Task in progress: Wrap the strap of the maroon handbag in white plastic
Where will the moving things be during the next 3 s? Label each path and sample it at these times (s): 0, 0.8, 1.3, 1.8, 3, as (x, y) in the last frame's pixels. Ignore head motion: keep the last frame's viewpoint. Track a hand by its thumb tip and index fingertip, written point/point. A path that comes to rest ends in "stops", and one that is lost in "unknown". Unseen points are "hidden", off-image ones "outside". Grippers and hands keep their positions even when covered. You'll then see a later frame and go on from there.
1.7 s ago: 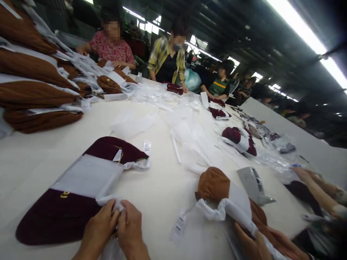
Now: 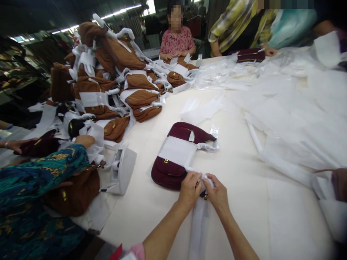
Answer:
maroon handbag: (177, 155) (179, 153) (186, 139) (176, 154) (174, 154)
white plastic strap wrap: (200, 213) (203, 211) (200, 207) (198, 203) (192, 222)
left hand: (200, 182)/(204, 175) (199, 184)/(201, 184) (230, 154)/(228, 150) unknown

